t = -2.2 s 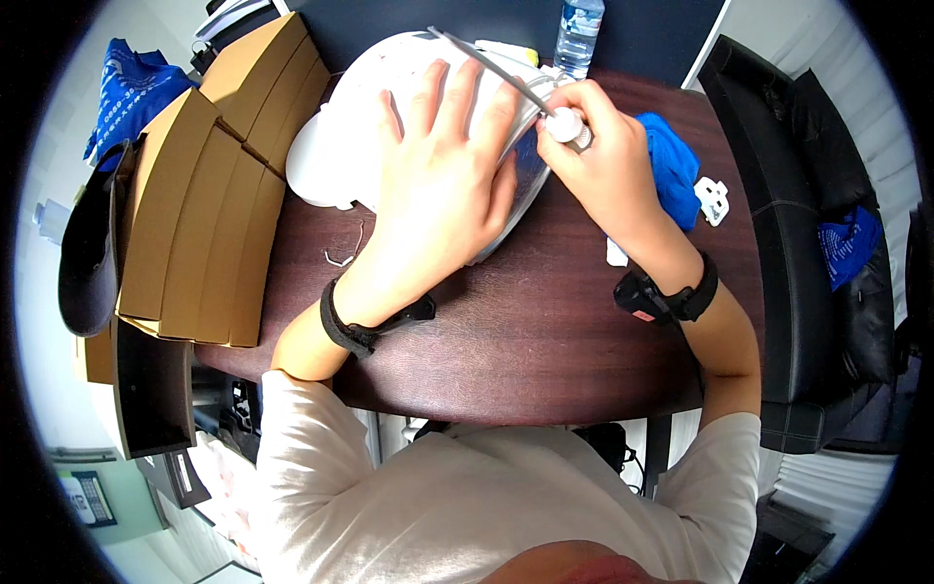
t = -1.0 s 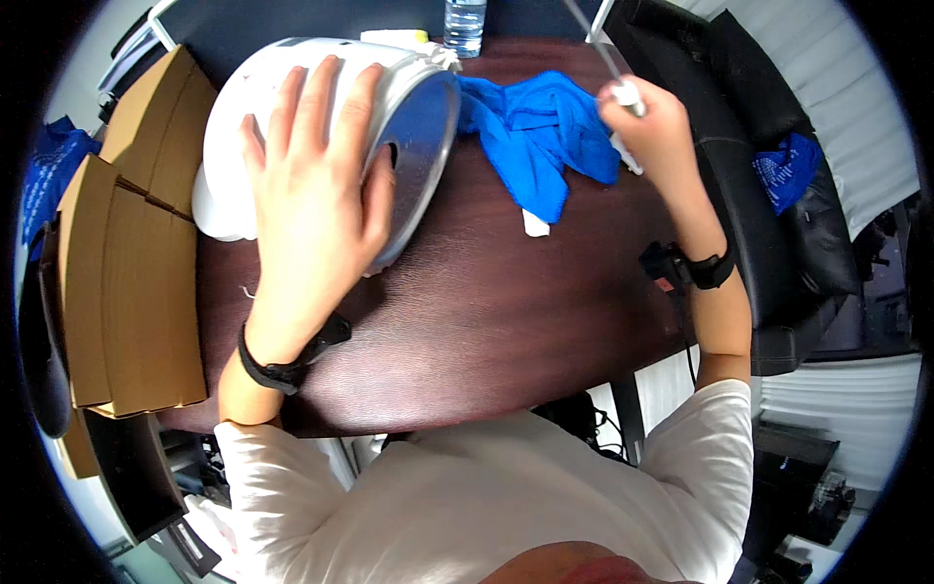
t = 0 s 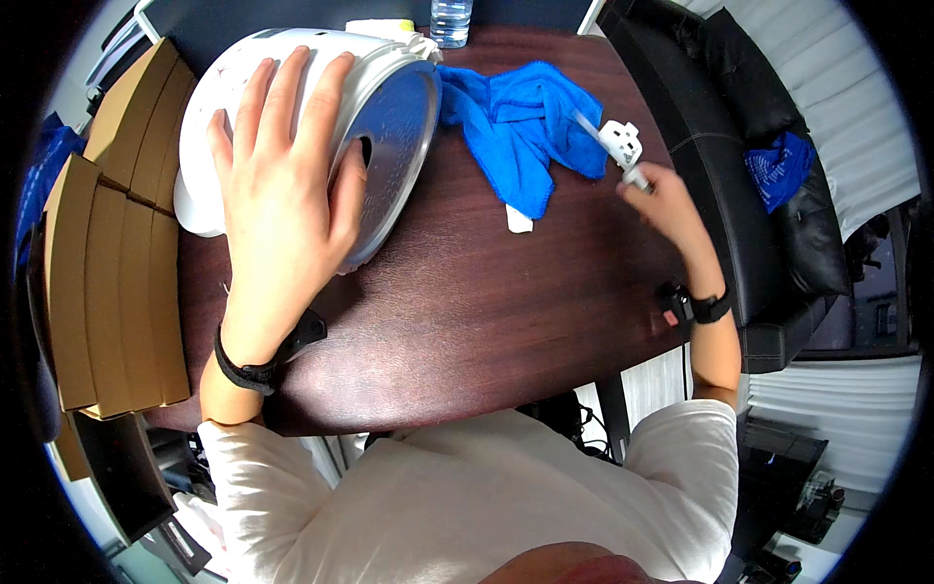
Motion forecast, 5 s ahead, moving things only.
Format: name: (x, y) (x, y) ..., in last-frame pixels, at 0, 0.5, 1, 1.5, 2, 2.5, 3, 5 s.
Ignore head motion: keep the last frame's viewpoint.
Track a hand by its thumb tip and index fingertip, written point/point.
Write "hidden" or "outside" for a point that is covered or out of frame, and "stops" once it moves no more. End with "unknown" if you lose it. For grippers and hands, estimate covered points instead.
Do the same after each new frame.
white rice cooker: (304, 137) (278, 150) (276, 152) (258, 159) (266, 158) (283, 145) (252, 134) hidden
gray-handled screwdriver: (619, 159) (588, 210) stops
round metal inner lid plate: (391, 158) (391, 158) (410, 168) (480, 145) (518, 239) (520, 269) (522, 262) (464, 229)
left hand: (340, 146)/(353, 57) (352, 144)/(376, 77) (361, 145)/(386, 86) (406, 156)/(390, 80) (347, 145)/(386, 64) (300, 123)/(312, 59) (201, 77)/(196, 35) unknown
right hand: (621, 188)/(628, 188) (603, 227)/(610, 212) (502, 143)/(515, 102) (555, 99)/(550, 92) (592, 208)/(590, 213) (583, 235)/(584, 239) (586, 221)/(589, 231) (543, 268)/(544, 257)

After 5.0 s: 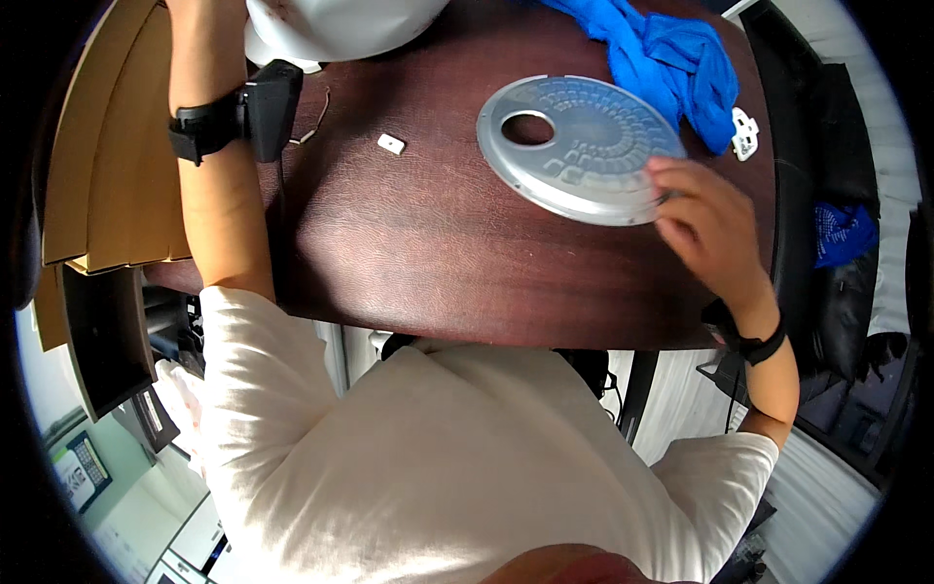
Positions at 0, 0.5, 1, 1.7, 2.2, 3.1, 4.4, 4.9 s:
round metal inner lid plate: (584, 149) (610, 157) (598, 124) (626, 105) (629, 110) (560, 186) stops
blue cloth: (664, 61) (664, 61) (664, 61) (664, 61) (664, 61) (643, 48) (574, 58) (594, 12)
right hand: (658, 221)/(666, 211) (734, 201)/(729, 178) (691, 173)/(705, 161) (711, 139)/(728, 135) (712, 138)/(733, 131) (675, 93)/(704, 41) (686, 24)/(673, 32) unknown

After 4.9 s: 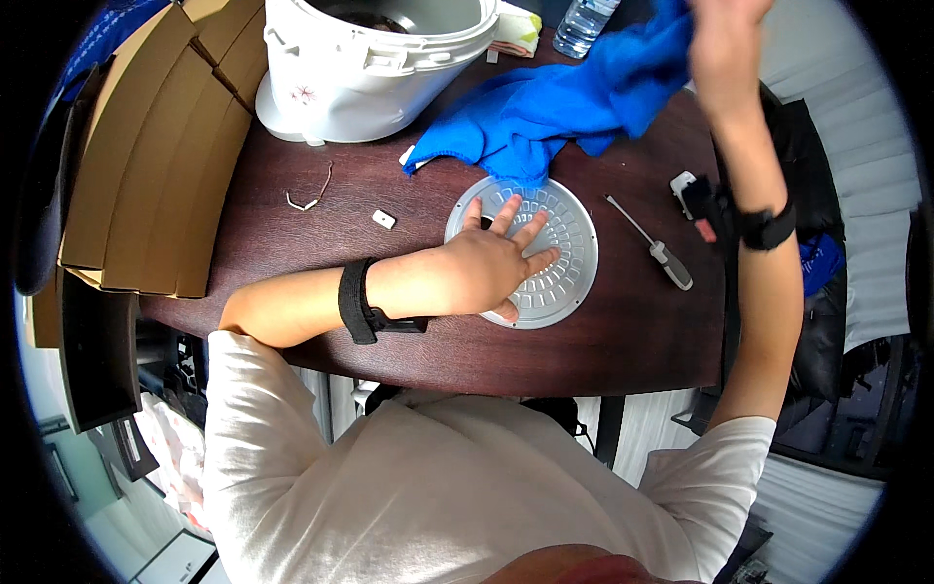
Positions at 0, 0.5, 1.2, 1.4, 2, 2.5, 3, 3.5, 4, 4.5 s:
blue cloth: (555, 105) (534, 131) (531, 131) (532, 132) (528, 131) stops
left hand: (506, 321)/(554, 254) (507, 316)/(540, 243) (507, 318)/(539, 246) (510, 316)/(541, 244) (511, 315)/(541, 242) (514, 294)/(534, 247) stops
right hand: outside (546, 207)/(535, 185) (553, 199)/(550, 183) (566, 208)/(563, 191) (541, 208)/(538, 185) (532, 198)/(533, 178) (531, 200)/(522, 178) (533, 203)/(527, 185) (536, 194)/(530, 178) (529, 219)/(527, 198)

